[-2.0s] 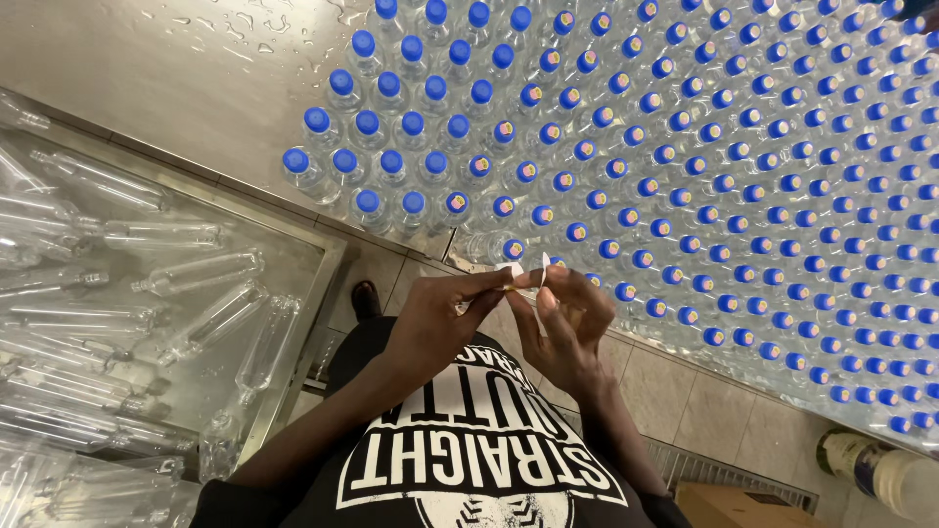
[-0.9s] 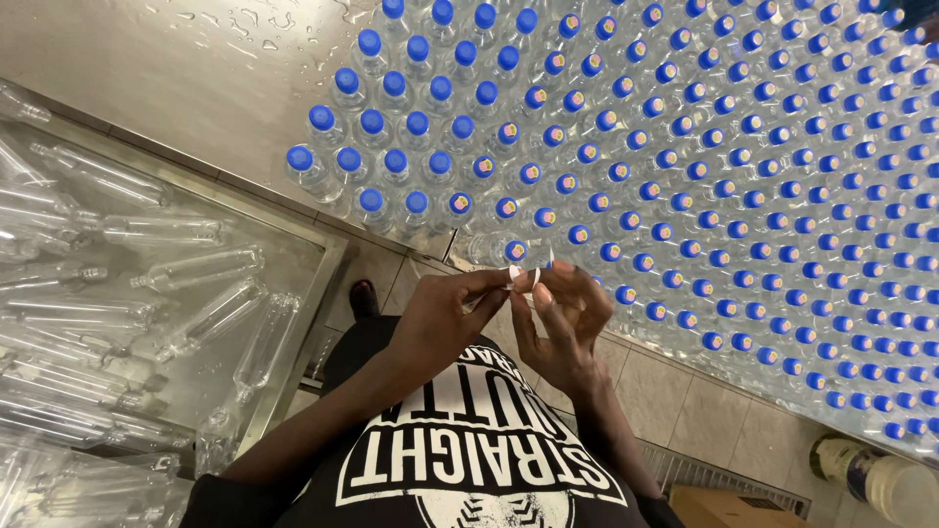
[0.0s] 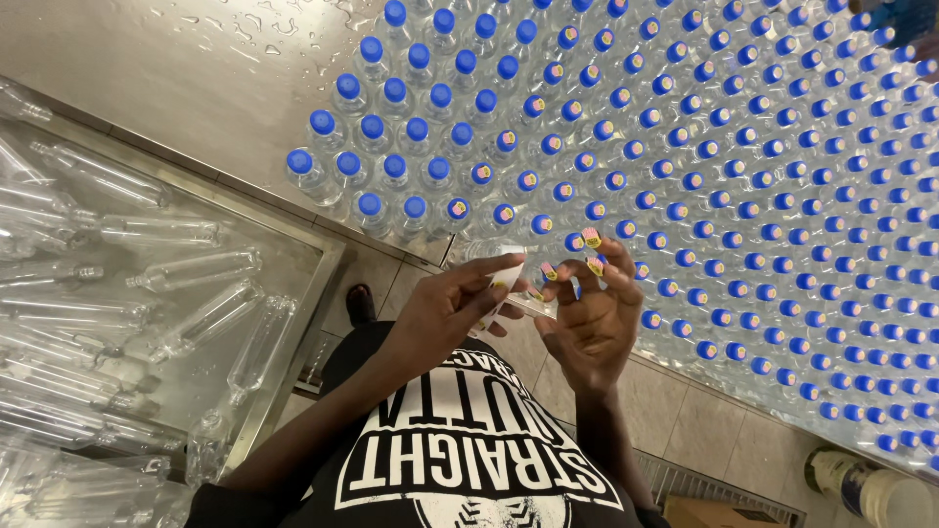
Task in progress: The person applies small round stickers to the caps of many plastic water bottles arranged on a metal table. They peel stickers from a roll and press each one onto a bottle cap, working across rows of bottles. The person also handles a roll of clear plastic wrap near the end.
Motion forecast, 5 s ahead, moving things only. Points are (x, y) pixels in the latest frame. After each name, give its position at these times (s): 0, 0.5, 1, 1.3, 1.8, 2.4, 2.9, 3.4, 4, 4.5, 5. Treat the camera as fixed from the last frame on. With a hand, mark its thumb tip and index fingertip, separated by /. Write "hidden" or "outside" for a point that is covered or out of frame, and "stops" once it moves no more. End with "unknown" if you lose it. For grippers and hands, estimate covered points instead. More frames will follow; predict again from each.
white strip of round stickers: (506, 276) (457, 279) (309, 270) (310, 275) (314, 269) (327, 276) (335, 259) (358, 248) (375, 242) (381, 238) (368, 252)
left hand: (505, 294)/(521, 255) (455, 290)/(469, 258) (307, 284)/(311, 251) (305, 287)/(313, 257) (313, 287)/(320, 253) (387, 265)/(407, 206) (400, 251)/(415, 204) (419, 236)/(431, 172) (433, 225)/(438, 166) (437, 230)/(441, 171) (432, 247)/(447, 181)
right hand: (536, 318)/(605, 270) (549, 276)/(601, 214) (417, 226)/(440, 161) (406, 208)/(422, 146) (415, 203)/(416, 154) (439, 182)/(461, 132) (449, 169)/(464, 108) (454, 169)/(460, 110) (462, 158)/(475, 105) (481, 136)/(490, 97) (482, 140)/(492, 97)

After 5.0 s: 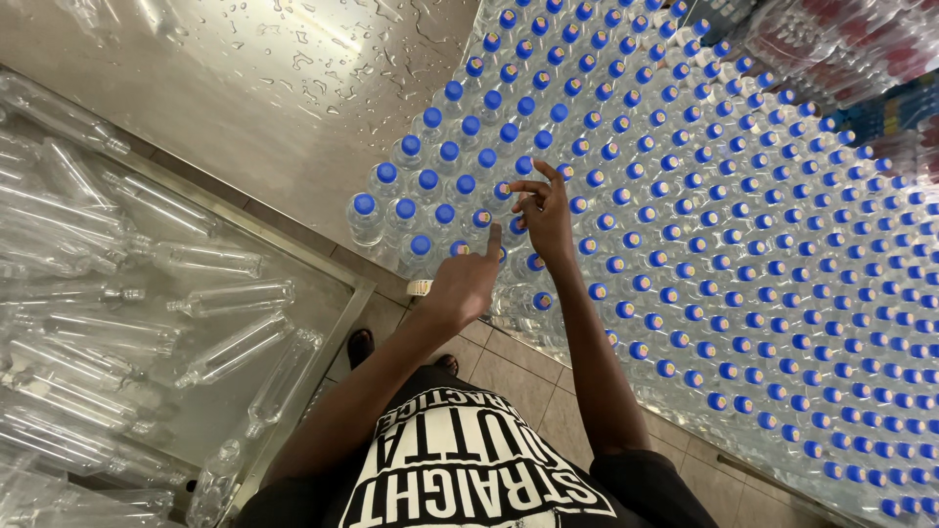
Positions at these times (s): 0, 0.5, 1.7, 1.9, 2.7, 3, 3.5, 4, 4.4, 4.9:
white strip of round stickers: (420, 287) (457, 306) (459, 303) (459, 304) (455, 313) (449, 323) (446, 321) (444, 324) (462, 286) (492, 268)
left hand: (478, 287)/(495, 229) (438, 318)/(457, 260) (441, 314)/(461, 266) (441, 316)/(460, 267) (436, 328)/(458, 279) (430, 341)/(451, 288) (423, 334)/(448, 287) (421, 340)/(446, 294) (463, 297)/(469, 267) (473, 295)/(475, 237)
right hand: (526, 197)/(537, 162) (518, 193)/(534, 155) (503, 184)/(522, 152) (504, 184)/(520, 150) (538, 167)/(534, 162) (544, 165)/(534, 160) (543, 165)/(532, 159) (524, 162)/(528, 158) (544, 160)/(549, 158) (508, 287)/(513, 286)

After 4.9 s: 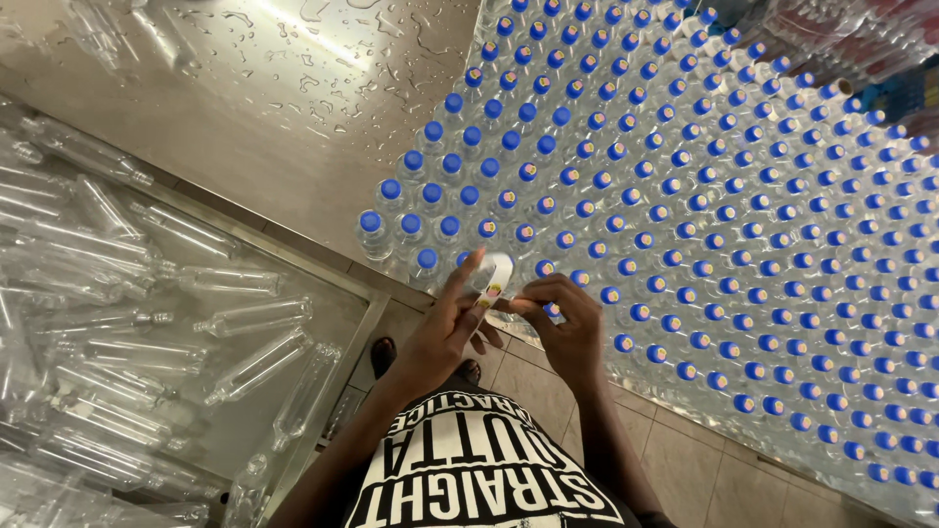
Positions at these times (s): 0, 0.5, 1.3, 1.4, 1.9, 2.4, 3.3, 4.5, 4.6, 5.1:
white strip of round stickers: (494, 282) (508, 277) (504, 291) (517, 290) (542, 298) (549, 307) (541, 318) (540, 299) (541, 308) (547, 315)
left hand: (478, 310)/(477, 251) (474, 315)/(488, 262) (500, 311)/(511, 267) (513, 311)/(523, 267) (538, 321)/(540, 283) (539, 323)/(549, 290) (531, 323)/(541, 300) (527, 322)/(528, 258) (522, 322)/(526, 264) (544, 333)/(549, 286)
right hand: (511, 300)/(517, 299) (524, 360)/(524, 349) (671, 520)/(676, 517) (673, 511)/(674, 503) (662, 461)/(651, 457) (558, 317)/(557, 308) (552, 316)/(545, 319) (559, 327)/(566, 331) (561, 332)/(570, 334) (552, 333)/(570, 327)

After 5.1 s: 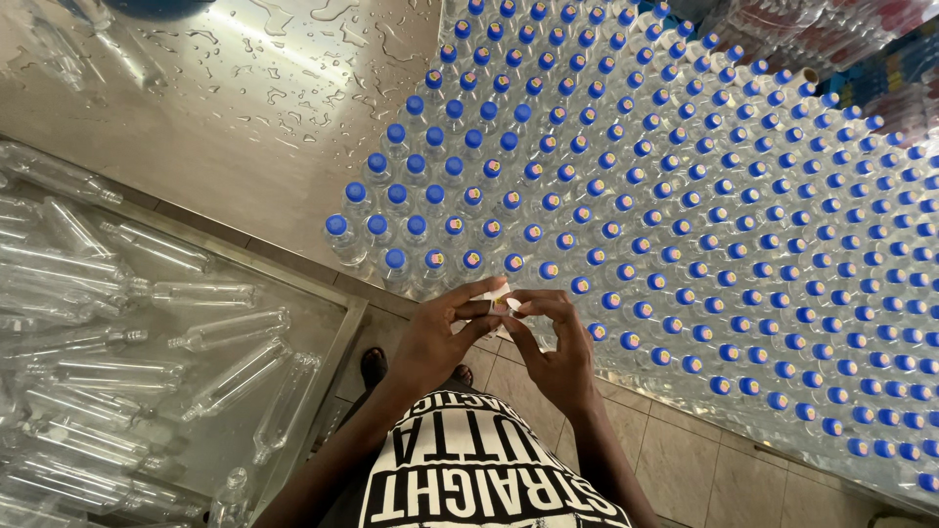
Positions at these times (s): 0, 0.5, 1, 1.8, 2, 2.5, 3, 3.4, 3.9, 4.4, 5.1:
white strip of round stickers: (500, 302) (502, 309) (500, 305) (509, 305) (509, 309) (500, 285) (504, 297) (516, 304) (513, 298) (509, 281) (522, 298)
left hand: (499, 321)/(503, 274) (493, 306)/(511, 284) (497, 296)/(510, 282) (506, 296)/(518, 283) (516, 301)/(521, 282) (507, 299)/(509, 262) (510, 307)/(518, 285) (508, 309)/(515, 275) (509, 302)/(523, 280) (509, 298)/(526, 283) (519, 304)/(524, 285)
right hand: (505, 319)/(520, 311) (504, 309)/(516, 298) (508, 299)/(513, 287) (518, 296)/(515, 287) (523, 295)/(517, 291) (530, 307)/(561, 266) (525, 298)/(575, 253) (534, 303)/(598, 260) (520, 305)/(577, 266) (523, 299)/(561, 266) (536, 303)/(566, 271)

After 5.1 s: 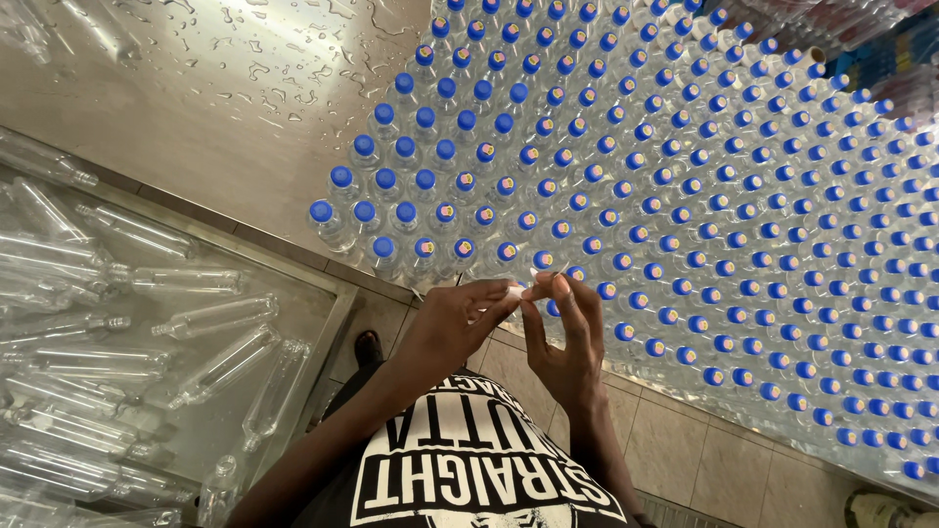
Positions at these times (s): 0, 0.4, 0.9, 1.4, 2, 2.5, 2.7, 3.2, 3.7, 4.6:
white strip of round stickers: (514, 295) (508, 311) (523, 302) (517, 300) (522, 299) (561, 308) (573, 302) (551, 322) (462, 286) (423, 280)
left hand: (511, 300)/(517, 280) (501, 290)/(512, 275) (515, 318)/(521, 283) (511, 312)/(527, 296) (524, 313)/(536, 303) (561, 327)/(566, 280) (563, 333)/(583, 296) (550, 342)/(555, 300) (464, 299)/(476, 267) (426, 300)/(432, 262)
right hand: (529, 300)/(560, 270) (541, 315)/(600, 264) (533, 318)/(583, 296) (530, 314)/(575, 292) (536, 319)/(555, 300) (571, 323)/(600, 312) (578, 328)/(621, 306) (560, 333)/(591, 307) (467, 302)/(469, 270) (450, 280)/(457, 227)

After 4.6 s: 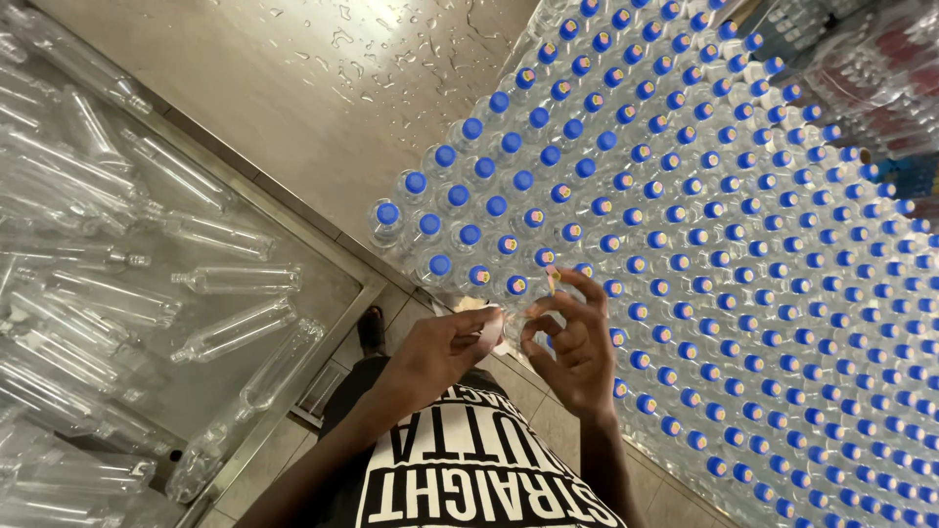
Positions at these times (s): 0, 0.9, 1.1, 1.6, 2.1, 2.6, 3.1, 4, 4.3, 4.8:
white strip of round stickers: (489, 323) (408, 317) (408, 327) (419, 319) (416, 315) (365, 299) (379, 288) (378, 274) (379, 270) (387, 269)
left hand: (488, 345)/(501, 306) (423, 273)/(426, 282) (435, 263)/(434, 278) (443, 264)/(437, 277) (444, 260)/(430, 278) (453, 262)/(450, 259) (466, 277)/(470, 241) (451, 272)/(471, 236) (446, 274)/(479, 232) (478, 261)/(485, 228)
right hand: (525, 339)/(554, 294) (444, 264)/(459, 217) (445, 263)/(456, 218) (445, 258)/(450, 222) (487, 245)/(502, 203) (484, 240)/(495, 194) (484, 239)/(491, 198) (504, 236)/(508, 200) (509, 241)/(514, 206) (522, 211)/(532, 177)

